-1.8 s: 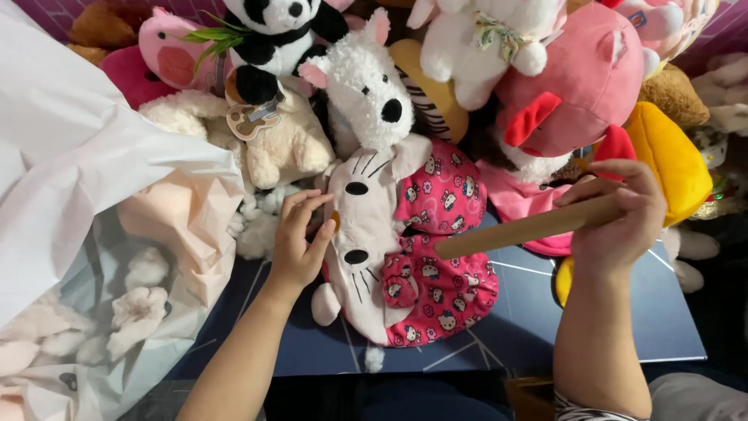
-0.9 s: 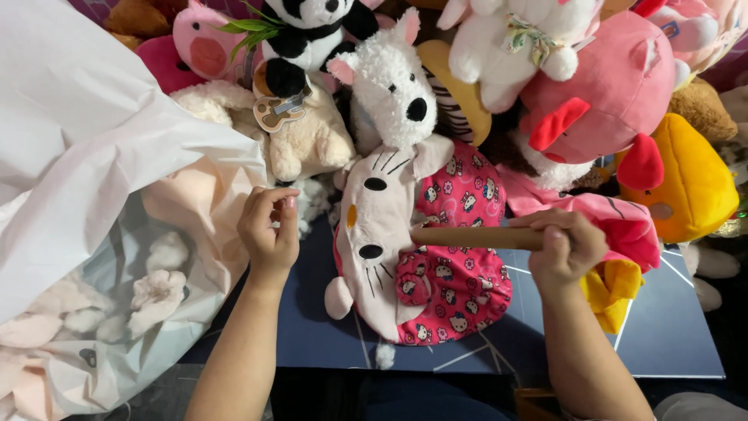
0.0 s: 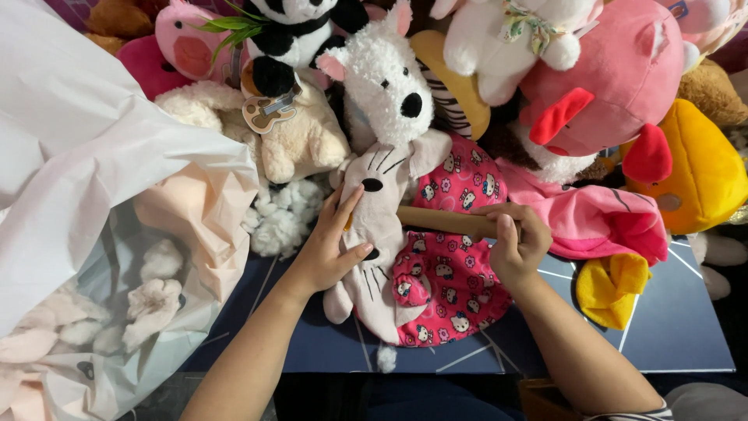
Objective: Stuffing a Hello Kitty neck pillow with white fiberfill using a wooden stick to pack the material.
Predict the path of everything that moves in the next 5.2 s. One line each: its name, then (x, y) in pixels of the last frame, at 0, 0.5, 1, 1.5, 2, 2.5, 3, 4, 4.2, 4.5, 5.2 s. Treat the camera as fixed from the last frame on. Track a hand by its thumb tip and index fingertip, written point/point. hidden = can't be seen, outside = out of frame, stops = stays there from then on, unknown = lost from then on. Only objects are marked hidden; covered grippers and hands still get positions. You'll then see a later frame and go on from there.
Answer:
wooden stick: (459, 223) (456, 231) (464, 233) (516, 215) (592, 196) (592, 190) (593, 189) (455, 234) (470, 228) (536, 228) (444, 217)
clump of white fiberfill: (297, 201) (297, 201) (297, 201) (297, 201) (301, 209) (305, 216) (423, 237) (416, 200) (417, 197) (417, 202) (406, 206)
left hand: (370, 248)/(362, 187) (374, 251)/(373, 198) (373, 251)/(371, 195) (334, 225)/(330, 207) (298, 244)/(310, 227) (298, 234)/(288, 206) (394, 243)/(414, 223) (377, 218)/(382, 192) (384, 223)/(398, 198) (385, 225)/(393, 208) (378, 236)/(385, 177)
right hand: (500, 213)/(483, 220) (457, 232)/(463, 238) (475, 229)/(486, 236) (565, 196)/(575, 201) (659, 186)/(677, 189) (656, 183)/(667, 186) (654, 179)/(664, 185) (459, 245)/(454, 241) (478, 230)/(478, 228) (593, 220)/(596, 223) (460, 218)/(461, 211)

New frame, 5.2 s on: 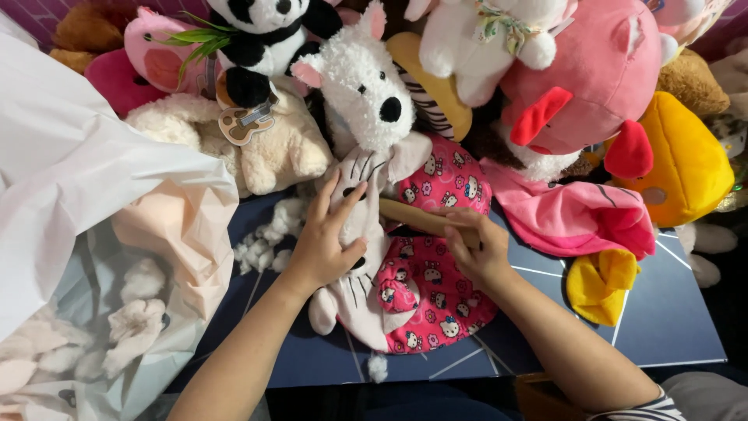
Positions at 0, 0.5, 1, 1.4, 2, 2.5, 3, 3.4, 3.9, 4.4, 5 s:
wooden stick: (429, 222) (471, 222) (429, 256) (464, 218) (430, 256) (447, 255) (436, 238) (556, 204) (545, 200) stops
loose bunch of white fiberfill: (268, 242) (268, 242) (268, 242) (268, 242) (268, 242) (268, 242) (268, 242) (279, 241) (293, 241) (292, 232) (283, 258)
left hand: (364, 244)/(367, 184) (356, 219)/(360, 180) (375, 229)/(368, 182) (369, 236)/(366, 183) (370, 236)/(369, 186) (370, 240)/(377, 195) (364, 243)/(375, 201) (306, 216)/(321, 193) (274, 256)/(294, 210) (295, 233)/(300, 210) (255, 285)/(288, 256)
right hand: (445, 223)/(446, 215) (501, 217)/(543, 195) (422, 269)/(421, 265) (490, 216)/(477, 213) (429, 263)/(420, 259) (454, 267)/(446, 263) (428, 245)/(425, 240) (617, 192)/(598, 200) (602, 188)/(592, 194) stops

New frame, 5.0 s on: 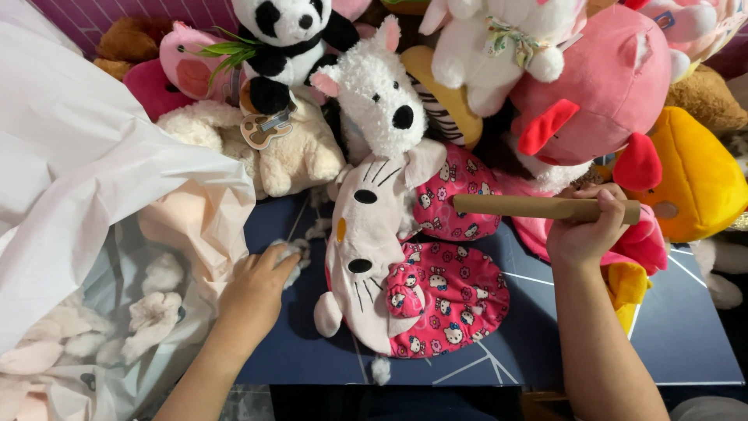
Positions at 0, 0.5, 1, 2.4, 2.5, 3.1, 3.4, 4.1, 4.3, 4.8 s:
wooden stick: (547, 208) (545, 207) (510, 213) (427, 267) (452, 261) (552, 255) (602, 249) (520, 224) stops
loose bunch of white fiberfill: (292, 257) (383, 211) (406, 212) (410, 225) (415, 227) (454, 261) (454, 261) (454, 261) (450, 259) (412, 222)
left hand: (265, 282)/(297, 256) (348, 234)/(389, 206) (393, 240)/(414, 205) (362, 245)/(346, 240) (351, 241)/(344, 235) (352, 237)/(341, 191) stops
right hand: (603, 195)/(592, 202) (603, 198)/(587, 203) (566, 206)/(550, 204) (454, 293)/(451, 272) (473, 286)/(473, 267) (619, 282)/(585, 263) (674, 253)/(666, 253) (469, 311)/(487, 229) (447, 289)/(432, 259) (417, 225)/(414, 219)

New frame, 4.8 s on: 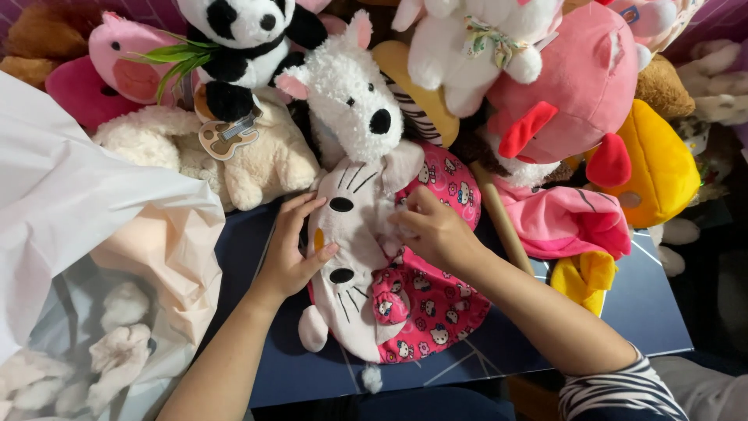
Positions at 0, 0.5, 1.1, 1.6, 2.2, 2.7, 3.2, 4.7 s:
wooden stick: (503, 222) (503, 222) (503, 222) (503, 222) (503, 222) (502, 220) (528, 254) (500, 256)
loose bunch of white fiberfill: (396, 226) (385, 228) (391, 222) (383, 218) (391, 222) (396, 222) (396, 222) (390, 220)
left hand: (338, 248)/(322, 200) (336, 246)/(321, 199) (335, 246)/(322, 200) (335, 247)/(321, 200) (336, 246)/(322, 200) (336, 245)/(315, 205) (366, 252)/(355, 241) (361, 244)/(365, 243)
right hand: (400, 227)/(398, 222) (383, 231)/(381, 223) (416, 242)/(402, 208) (392, 227)/(388, 223) (411, 243)/(388, 206) (502, 260)/(519, 237) (535, 286)/(546, 260) (525, 282)/(517, 248)

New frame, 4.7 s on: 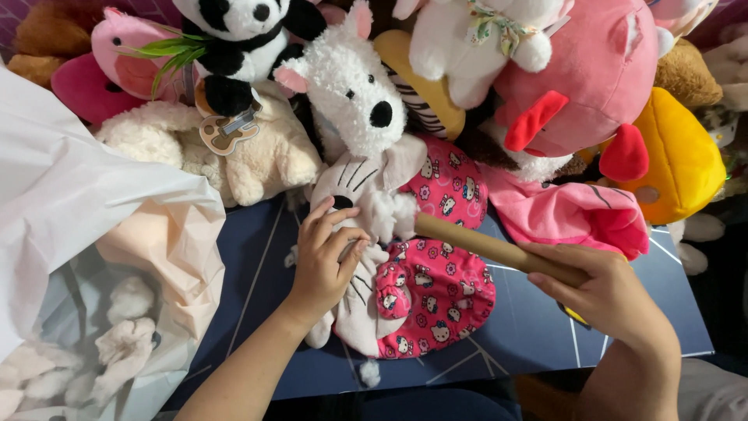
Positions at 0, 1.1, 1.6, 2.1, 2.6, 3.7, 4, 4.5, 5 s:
wooden stick: (506, 253) (463, 239) (461, 222) (455, 219) (451, 241) (430, 221) (441, 228) (437, 256) (478, 282)
left hand: (362, 240)/(366, 239) (335, 236)/(331, 194) (309, 225)/(304, 181) (317, 219)/(323, 186) (341, 226)/(331, 183) (344, 236)/(340, 196) (342, 237)/(337, 194) (345, 240)/(342, 199) (343, 238)/(336, 196)
right hand: (532, 280)/(524, 245) (510, 259)/(516, 234) (504, 242)/(512, 222) (474, 229)/(474, 211) (472, 254)/(464, 240) (436, 233)/(430, 214) (455, 249)/(449, 223) (448, 270)/(437, 253) (505, 302)/(498, 284)

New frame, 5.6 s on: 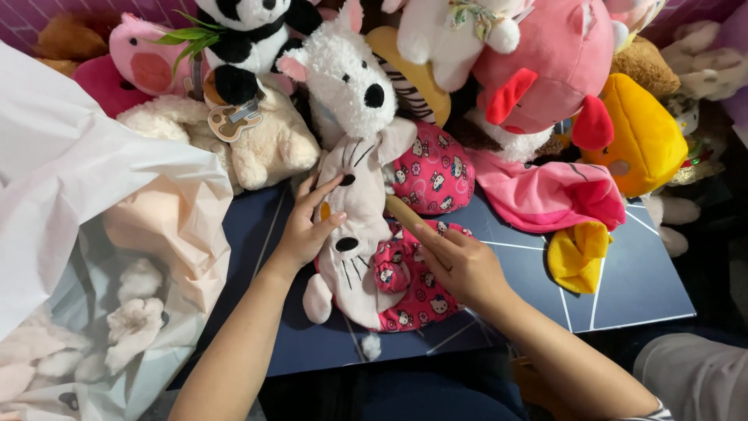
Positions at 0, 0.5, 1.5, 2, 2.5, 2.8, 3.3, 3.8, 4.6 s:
wooden stick: (424, 235) (423, 223) (528, 203) (507, 204) stops
Hello Kitty neck pillow: (389, 226) (389, 226) (404, 232) (405, 230) (400, 230) (403, 228) (408, 226) (412, 225) (406, 229)
left hand: (346, 217)/(340, 178) (349, 219)/(342, 177) (367, 227)/(374, 191) (363, 206)/(368, 200) (377, 185)/(385, 183) (378, 171)/(387, 182) (394, 179)/(395, 178) (390, 175)/(395, 168) (383, 196)/(395, 180)
right hand: (426, 248)/(418, 231) (432, 241)/(425, 223) (549, 237)/(546, 213) (487, 218)/(490, 201) (404, 188)/(424, 189) (413, 194)/(421, 194) (410, 197)/(412, 192) (415, 208)/(407, 194) (406, 201)/(415, 197)

